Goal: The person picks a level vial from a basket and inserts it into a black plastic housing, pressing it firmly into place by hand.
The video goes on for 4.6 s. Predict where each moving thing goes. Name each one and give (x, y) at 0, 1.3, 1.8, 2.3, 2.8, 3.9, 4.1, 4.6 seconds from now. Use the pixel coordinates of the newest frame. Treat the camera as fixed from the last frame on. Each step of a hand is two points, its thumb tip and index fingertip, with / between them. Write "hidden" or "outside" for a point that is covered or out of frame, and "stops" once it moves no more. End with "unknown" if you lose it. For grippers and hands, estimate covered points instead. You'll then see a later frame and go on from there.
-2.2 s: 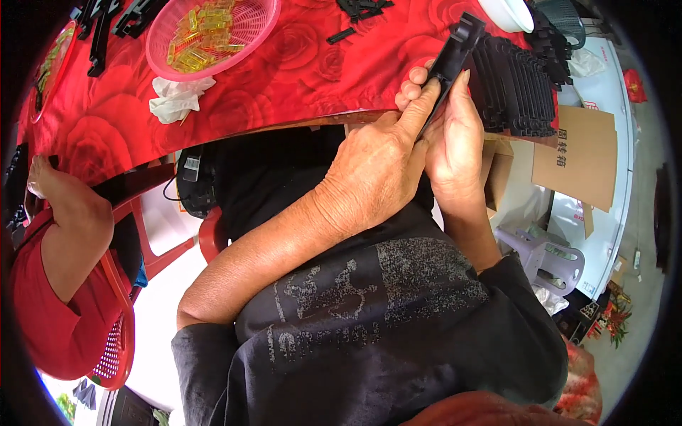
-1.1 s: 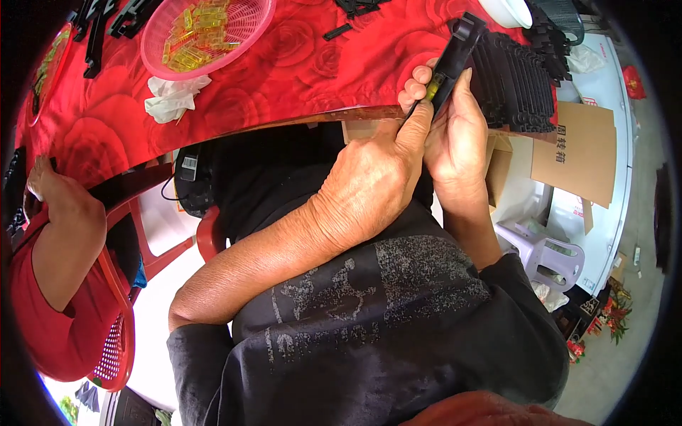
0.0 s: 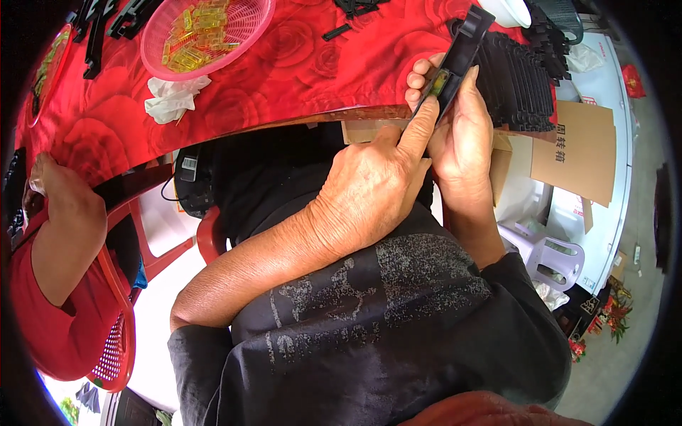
long black plastic level housing: (443, 83) (434, 83) (445, 87) (467, 83) (468, 74) (473, 72) (459, 74) (433, 73)
yellow level vial: (438, 84) hidden (441, 90) (469, 80) (468, 69) (471, 69) (457, 70) (429, 75)
small black plastic retaining clip: (337, 32) (337, 32) (337, 32) (337, 32) (355, 23) (384, 46) (413, 76) (398, 80)
left hand: (416, 168)/(427, 105) (413, 153)/(422, 87) (424, 151)/(432, 107) (408, 69)/(410, 47) (376, 18)/(364, 14) (408, 39)/(396, 36) (433, 72)/(428, 79) (421, 79)/(415, 76)
right hand: (484, 71)/(436, 58) (463, 78)/(419, 74) (477, 76)/(440, 64) (500, 70)/(471, 57) (503, 62)/(467, 48) (495, 63)/(476, 54) (482, 65)/(458, 56) (455, 71)/(429, 63)

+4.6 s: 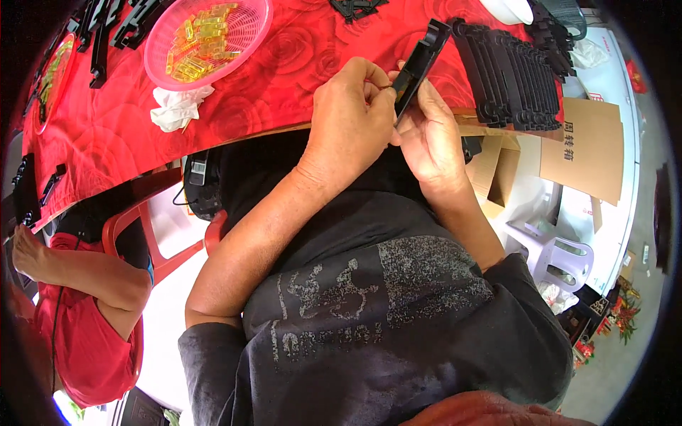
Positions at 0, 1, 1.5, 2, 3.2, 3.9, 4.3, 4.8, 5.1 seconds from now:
long black plastic level housing: (408, 85) (324, 110) (296, 131) (296, 140) (318, 135) (310, 137) (320, 133) (323, 134) (327, 132)
small black plastic retaining clip: (389, 87) (360, 98) (343, 113) hidden (353, 118) stops
left hand: (392, 93)/(387, 91) (318, 117)/(310, 112) (283, 150)/(274, 116) (277, 154)/(276, 135) (307, 152)/(302, 109) (293, 157)/(282, 118) (307, 154)/(305, 114) (309, 143)/(310, 114) (314, 139)/(317, 110)
right hand: (430, 81)/(403, 75) (342, 97)/(317, 98) (322, 109)/(300, 110) (313, 121)/(297, 118) (338, 115)/(318, 112) (336, 116)/(316, 112) (342, 113)/(323, 107) (340, 115)/(323, 110) (344, 109)/(327, 105)

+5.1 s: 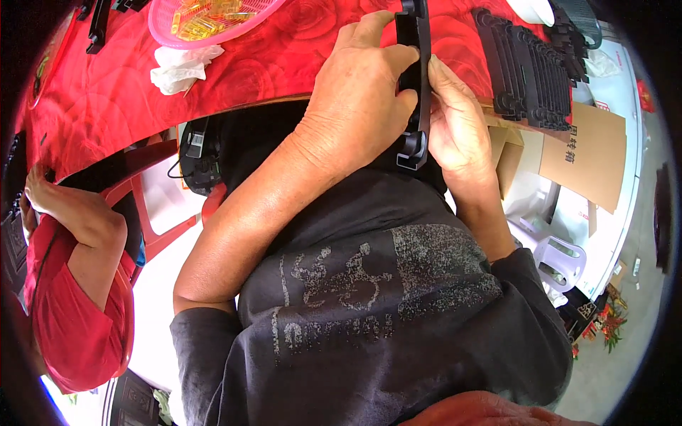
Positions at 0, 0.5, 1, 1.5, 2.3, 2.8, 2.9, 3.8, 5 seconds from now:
long black plastic level housing: (415, 82) (426, 88) (435, 123) (382, 154) (393, 162) (403, 107) (408, 104) (466, 126) (469, 121)
yellow level vial: hidden hidden hidden hidden hidden (406, 105) (411, 102) (463, 127) (465, 123)
small black plastic retaining clip: (409, 79) (421, 88) (436, 127) (379, 157) (387, 166) (407, 114) (412, 110) (466, 135) (469, 130)
left hand: (402, 86)/(412, 51) (410, 98)/(416, 64) (421, 74)/(420, 52) (348, 146)/(366, 138) (357, 154)/(367, 143) (370, 120)/(371, 102) (375, 117)/(374, 100) (434, 146)/(438, 127) (447, 139)/(438, 130)
right hand: (437, 60)/(412, 52) (443, 70)/(420, 64) (449, 100)/(423, 98) (383, 128)/(367, 129) (383, 141)/(365, 130) (464, 96)/(409, 76) (498, 80)/(444, 55) (560, 101)/(508, 72) (561, 93)/(504, 62)

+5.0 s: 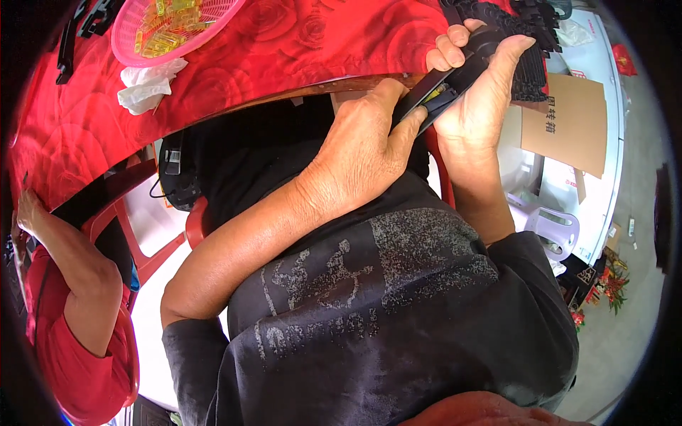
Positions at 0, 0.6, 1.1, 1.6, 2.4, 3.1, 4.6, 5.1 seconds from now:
long black plastic level housing: (437, 92) (451, 85) (458, 81) (453, 84) (444, 78) (442, 84) (441, 87) (433, 95)
small black plastic retaining clip: (439, 101) (449, 91) (454, 88) (450, 91) hidden hidden (437, 92) (430, 100)
left hand: (416, 114)/(405, 106) (430, 103)/(414, 101) (440, 98)/(423, 94) (442, 94)/(419, 100) (434, 98)/(419, 91) (435, 98)/(420, 97) (415, 100)/(412, 93) (412, 110)/(412, 102)
right hand: (534, 50)/(468, 25) (551, 53)/(485, 20) (539, 47)/(487, 2) (528, 45)/(474, 19) (513, 40)/(458, 20) (519, 49)/(457, 26) (516, 47)/(463, 26) (508, 43)/(471, 26)

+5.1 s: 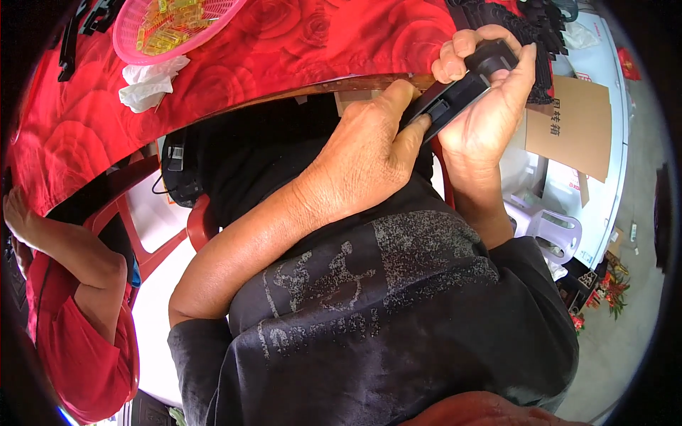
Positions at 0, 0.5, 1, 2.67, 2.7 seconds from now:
long black plastic level housing: (441, 104) (445, 110) (466, 108) (555, 140) (556, 144)
small black plastic retaining clip: (438, 110) (443, 116) (463, 112) (551, 144) (552, 147)
left hand: (419, 120)/(419, 111) (426, 121)/(424, 112) (448, 117)/(442, 112) (540, 165)/(522, 143) (542, 169)/(525, 140)
right hand: (523, 51)/(485, 32) (533, 53)/(480, 41) (536, 62)/(493, 53) (608, 122)/(581, 102) (610, 125)/(583, 103)

